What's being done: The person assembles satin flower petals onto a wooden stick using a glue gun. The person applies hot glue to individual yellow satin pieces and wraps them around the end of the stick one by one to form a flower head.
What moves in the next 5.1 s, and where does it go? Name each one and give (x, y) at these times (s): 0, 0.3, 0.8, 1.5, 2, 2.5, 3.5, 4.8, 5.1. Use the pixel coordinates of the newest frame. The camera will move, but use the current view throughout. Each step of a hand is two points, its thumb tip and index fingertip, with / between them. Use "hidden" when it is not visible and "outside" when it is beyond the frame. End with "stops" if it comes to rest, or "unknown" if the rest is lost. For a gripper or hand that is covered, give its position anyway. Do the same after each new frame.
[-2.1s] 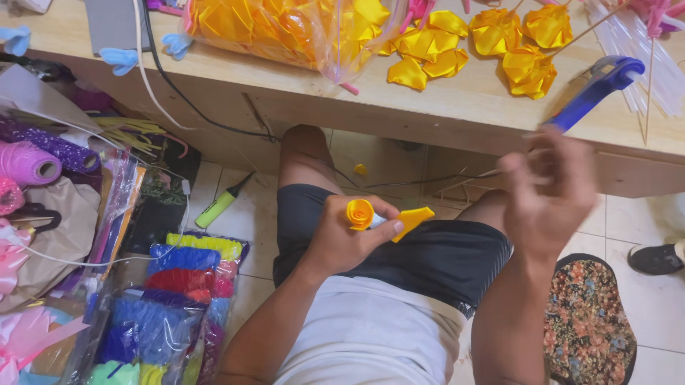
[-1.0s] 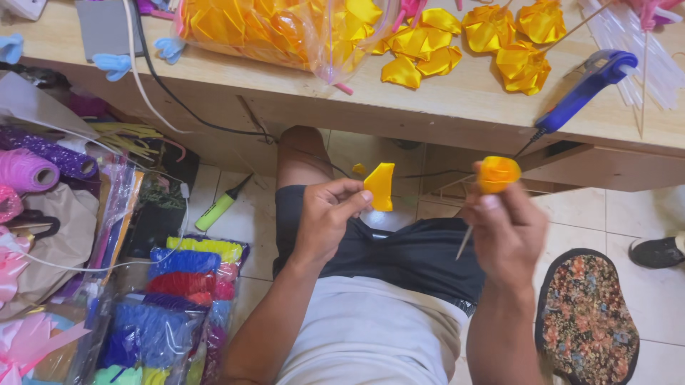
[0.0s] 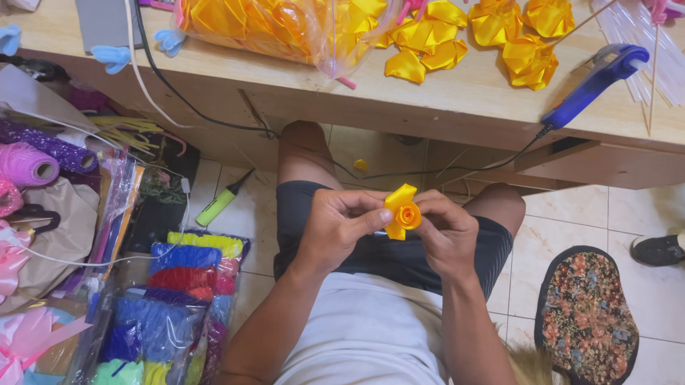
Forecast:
yellow satin rose on wooden stick: (408, 216) (408, 214) (419, 205) (420, 207) (419, 213) (416, 211) (413, 213) (412, 241) (373, 209)
yellow satin petal: (398, 205) (398, 208) (406, 218) (409, 220) (409, 217) (408, 217) hidden hidden hidden
left hand: (397, 214)/(395, 211) (398, 218)/(396, 213) (412, 239)/(407, 199) (415, 233)/(406, 209) (416, 234)/(403, 211) (419, 231)/(388, 216) (406, 235)/(381, 215) (411, 246)/(412, 228) (377, 227)/(371, 208)
right hand: (408, 220)/(410, 213) (408, 221)/(408, 212) (418, 220)/(417, 206) (423, 223)/(425, 209) (419, 230)/(420, 212) (413, 228)/(415, 216) (424, 223)/(422, 206) (397, 247)/(391, 236) (407, 210)/(391, 182)

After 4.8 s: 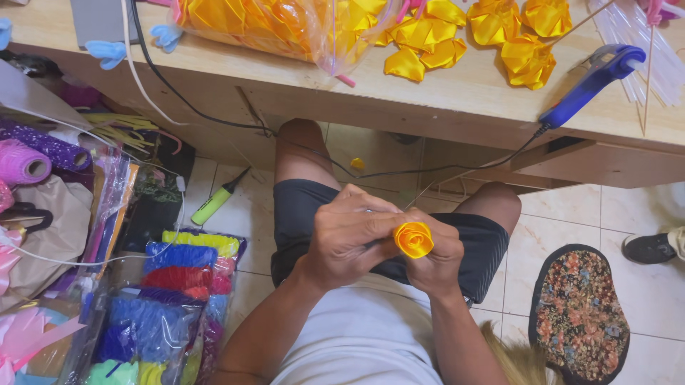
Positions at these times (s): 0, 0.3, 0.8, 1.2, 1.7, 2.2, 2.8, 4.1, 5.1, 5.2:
yellow satin rose on wooden stick: (413, 240) (374, 207) (363, 202) (353, 192) (342, 195) (337, 186) (330, 188) (318, 191) (348, 202) (350, 202)
blue hot glue gun: (592, 82) (592, 82) (592, 82) (592, 82) (592, 82) (625, 137) (465, 220) (562, 179) (639, 57) (617, 51)
yellow satin petal: (405, 65) (405, 65) (397, 93) (409, 186) (395, 196) (394, 182) (389, 184) (383, 181) (411, 200) (413, 201)
left hand: (413, 244)/(413, 226) (379, 225)/(373, 207) (374, 212)/(371, 201) (395, 199)/(387, 185) (386, 199)/(379, 191) (381, 187)/(378, 181) (378, 189)/(371, 178) (370, 187)/(365, 180) (398, 203)/(394, 196) (399, 203)/(396, 199)
right hand: (397, 245)/(391, 234) (409, 208)/(392, 180) (400, 100)/(391, 101) (413, 195)/(408, 197) (601, 88)/(628, 90) (580, 146)/(591, 138) (440, 227)/(440, 229) (544, 176)/(538, 183) (606, 49)/(618, 47) (583, 46)/(595, 54)

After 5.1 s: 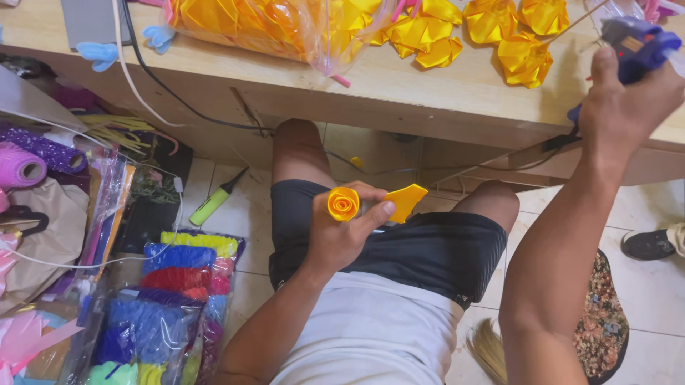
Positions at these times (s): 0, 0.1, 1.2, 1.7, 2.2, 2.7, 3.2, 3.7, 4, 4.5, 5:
yellow satin rose on wooden stick: (342, 204) (345, 205) (579, 183) (447, 194) (419, 212) (407, 209) (409, 210) (405, 212) (400, 204) stops
blue hot glue gun: (634, 56) (612, 50) (596, 62) stops
yellow satin petal: (405, 202) (407, 203) (408, 237) (382, 188) (391, 203) (394, 205) (394, 211) (390, 211) hidden hidden hidden
left hand: (392, 206)/(388, 198) (394, 206)/(390, 201) (398, 234)/(396, 231) (370, 192)/(369, 183) (386, 209)/(386, 201) (390, 212)/(389, 209) (386, 227)/(390, 203) (402, 231)/(383, 194) (398, 220)/(379, 191) (402, 221)/(386, 192) (398, 229)/(384, 191)
right hand: (601, 47)/(613, 46) (578, 45)/(590, 53) (580, 207)/(564, 171) (436, 210)/(444, 191) (409, 214)/(414, 209) (401, 214)/(404, 208) (407, 217)/(407, 209) (400, 223)/(403, 213) (396, 222)/(400, 212) (411, 220)/(407, 205) (395, 225)/(391, 208)

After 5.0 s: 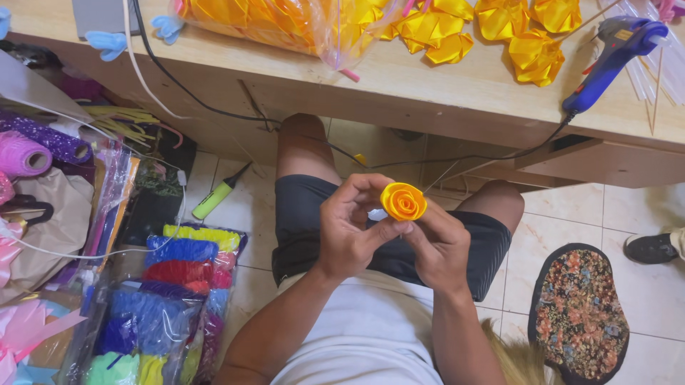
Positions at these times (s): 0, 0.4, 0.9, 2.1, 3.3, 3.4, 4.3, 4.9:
yellow satin rose on wooden stick: (404, 202) (408, 218) (390, 215) (370, 223) (370, 206) (370, 199) (366, 212) (344, 196)
blue hot glue gun: (615, 58) (615, 58) (615, 58) (615, 58) (615, 58) (615, 58) (636, 55) (494, 213)
yellow satin petal: (451, 49) (451, 49) (451, 49) (451, 49) (489, 100) (457, 144) (413, 196) (392, 180)
left hand: (406, 224)/(393, 186) (407, 244)/(402, 188) (392, 231)/(385, 187) (417, 231)/(361, 231) (411, 204)/(406, 195) (410, 205)/(405, 182) (402, 209)/(396, 198) (384, 195)/(376, 177)
right hand: (403, 222)/(399, 204) (402, 240)/(400, 229) (388, 232)/(381, 228) (440, 75)/(451, 61) (499, 95)/(526, 86) (456, 136)/(482, 123) (603, 85)/(606, 77) (472, 223)/(466, 220)

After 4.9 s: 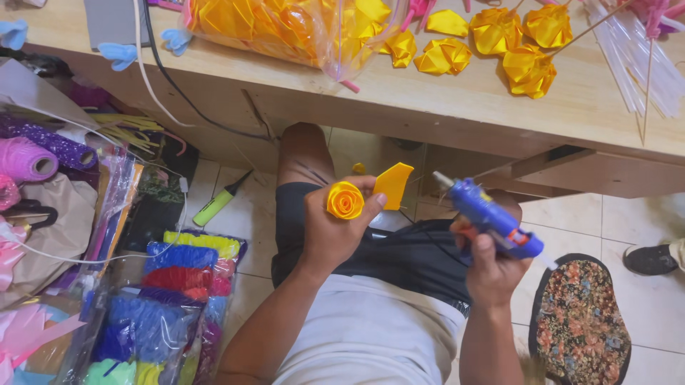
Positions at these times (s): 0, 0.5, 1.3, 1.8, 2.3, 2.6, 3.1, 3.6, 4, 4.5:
yellow satin rose on wooden stick: (345, 201) (343, 203) (337, 199) (327, 206) (351, 218) (350, 218) (384, 230) (415, 214) (427, 232) (442, 201)
blue hot glue gun: (490, 218) (473, 215) (450, 237) (508, 204) (629, 70) (613, 72) (587, 83) stops
yellow satin petal: (392, 185) (392, 185) (387, 176) (386, 184) (409, 202) (406, 202) (427, 232) (419, 251) (426, 294) (425, 275)
left hand: (384, 200)/(376, 183) (384, 198)/(376, 180) (378, 190)/(370, 179) (376, 198)/(368, 185) (397, 216)/(392, 206) (397, 217)/(390, 204) (413, 241)/(407, 229) (416, 251)/(396, 252) (415, 291)/(420, 281) (413, 274)/(415, 261)
right hand: (469, 229)/(464, 226) (453, 224)/(447, 228) (442, 252)/(448, 238) (494, 212)/(491, 209) (603, 67)/(594, 83) (574, 82)/(591, 88) (537, 191)/(562, 150) (413, 263)/(410, 171) (411, 267)/(403, 246) (409, 229)/(424, 226)

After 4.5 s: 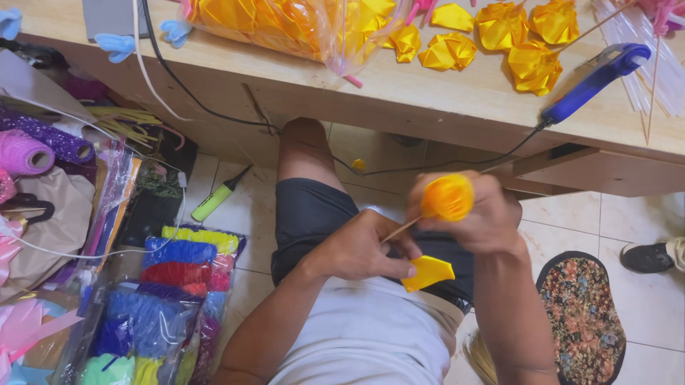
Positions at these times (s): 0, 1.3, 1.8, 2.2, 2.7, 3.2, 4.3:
yellow satin rose on wooden stick: (446, 199) (427, 213) (413, 214) (412, 214) (412, 211) (404, 209) (429, 245)
yellow satin petal: (428, 273) (400, 212) (394, 226) (397, 225) (396, 213) hidden hidden
left hand: (415, 272)/(417, 259) (397, 213)/(394, 211) (397, 220)/(394, 216) (393, 226)/(395, 217) (411, 241)/(390, 202) (398, 220)/(369, 196) (354, 275)/(405, 188)
right hand: (412, 227)/(428, 224) (414, 218)/(415, 223) (406, 226)/(400, 218) (408, 230)/(401, 219) (411, 226)/(403, 214) (398, 226)/(394, 215) (403, 254)/(403, 241)

